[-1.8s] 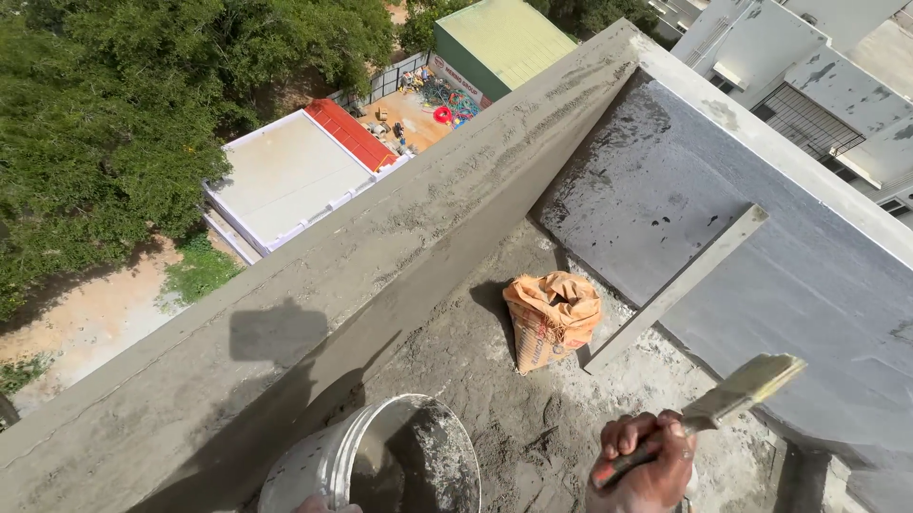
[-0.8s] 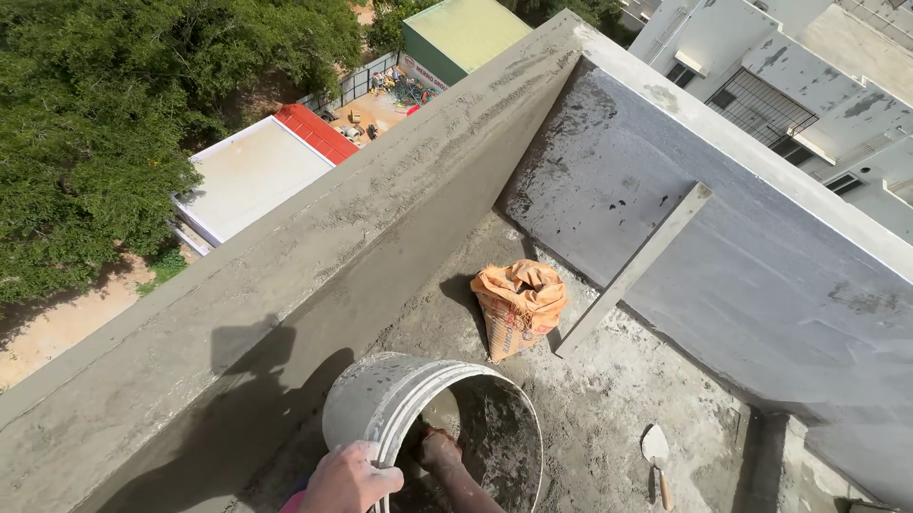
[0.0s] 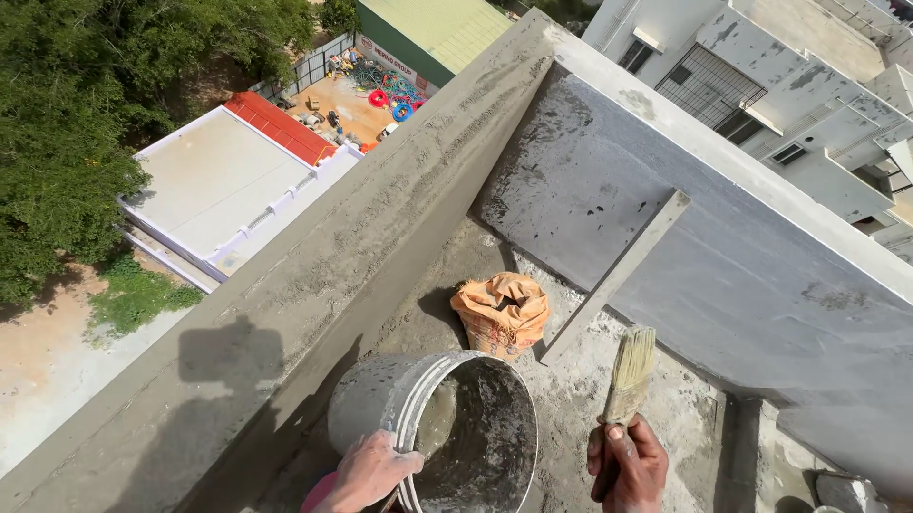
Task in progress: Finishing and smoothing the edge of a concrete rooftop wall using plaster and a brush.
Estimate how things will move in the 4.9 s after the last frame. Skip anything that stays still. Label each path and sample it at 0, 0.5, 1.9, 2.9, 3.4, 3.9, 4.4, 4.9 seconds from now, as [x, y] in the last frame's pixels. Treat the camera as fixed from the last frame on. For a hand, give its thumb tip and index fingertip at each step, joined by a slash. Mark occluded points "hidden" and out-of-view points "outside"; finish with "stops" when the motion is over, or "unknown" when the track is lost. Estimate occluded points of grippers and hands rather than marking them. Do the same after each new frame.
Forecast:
white plastic bucket: [435, 427] [420, 414] [429, 388] [493, 342] [517, 308] [486, 295] [479, 300] [477, 315]
wide paintbrush: [625, 396] [457, 323] [655, 228] [546, 344] [521, 370] [662, 150] [604, 148] [554, 178]
left hand: [415, 464]/[390, 462] [411, 450]/[392, 446] [401, 430]/[409, 422] [488, 354]/[466, 355] [518, 328]/[493, 327] [490, 309]/[468, 319] [479, 310]/[454, 315] [470, 339]/[462, 337]
right hand: [613, 426]/[607, 425] [470, 345]/[466, 361] [629, 241]/[612, 248] [469, 393]/[469, 391] [555, 375]/[547, 373] [649, 161]/[632, 166] [605, 165]/[592, 179] [569, 195]/[560, 209]

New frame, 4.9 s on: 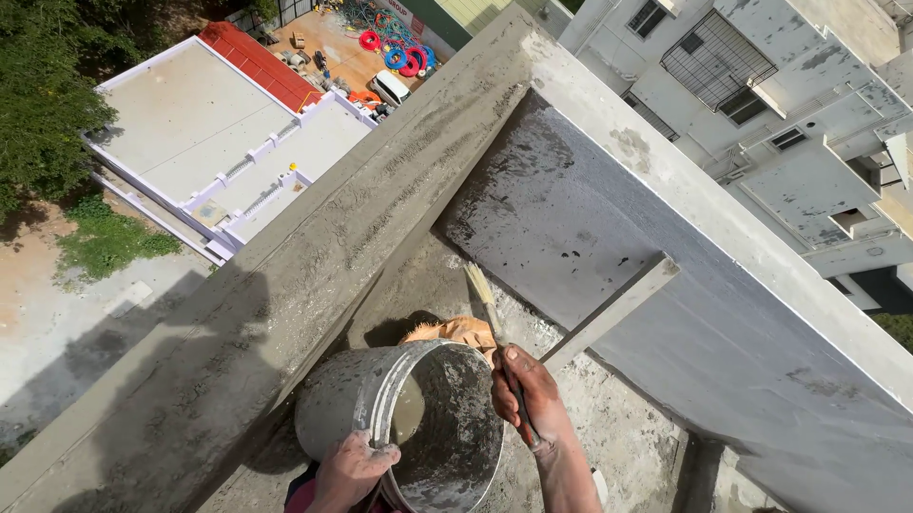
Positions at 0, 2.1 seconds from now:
wide paintbrush: [494, 316] [538, 469]
right hand: [510, 349]/[496, 367] outside

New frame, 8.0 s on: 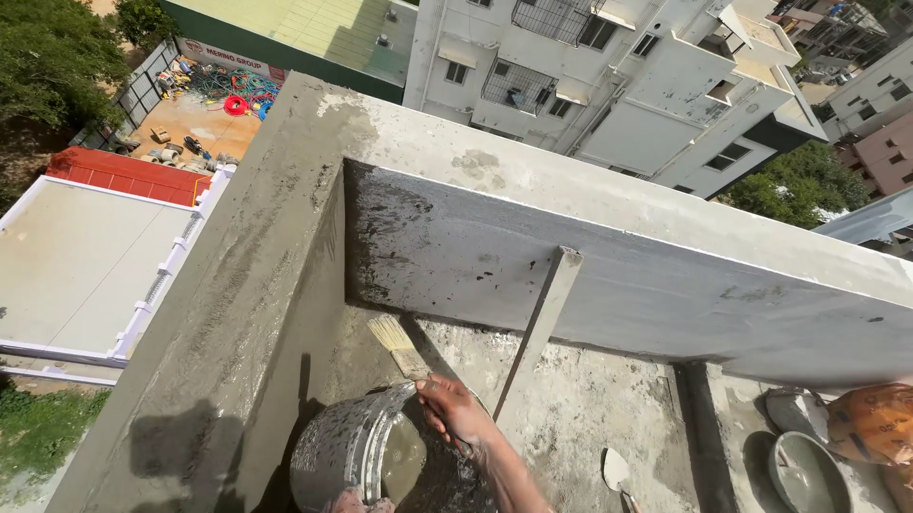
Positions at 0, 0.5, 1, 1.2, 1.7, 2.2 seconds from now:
white plastic bucket: [374, 453] [448, 464] [580, 484] [612, 487] [585, 470] [606, 449]
wide paintbrush: [408, 359] [393, 512] stops
flat metal scraper blade: hidden outside [508, 505] [544, 500] [524, 489] outside
left hand: [381, 508]/[372, 507] [407, 493]/[388, 494] [529, 481]/[534, 487] [567, 485]/[558, 485] [545, 477]/[527, 473] [548, 494]/[542, 504]
right hand: [423, 384]/[425, 404] [505, 502]/[512, 496] outside outside outside outside

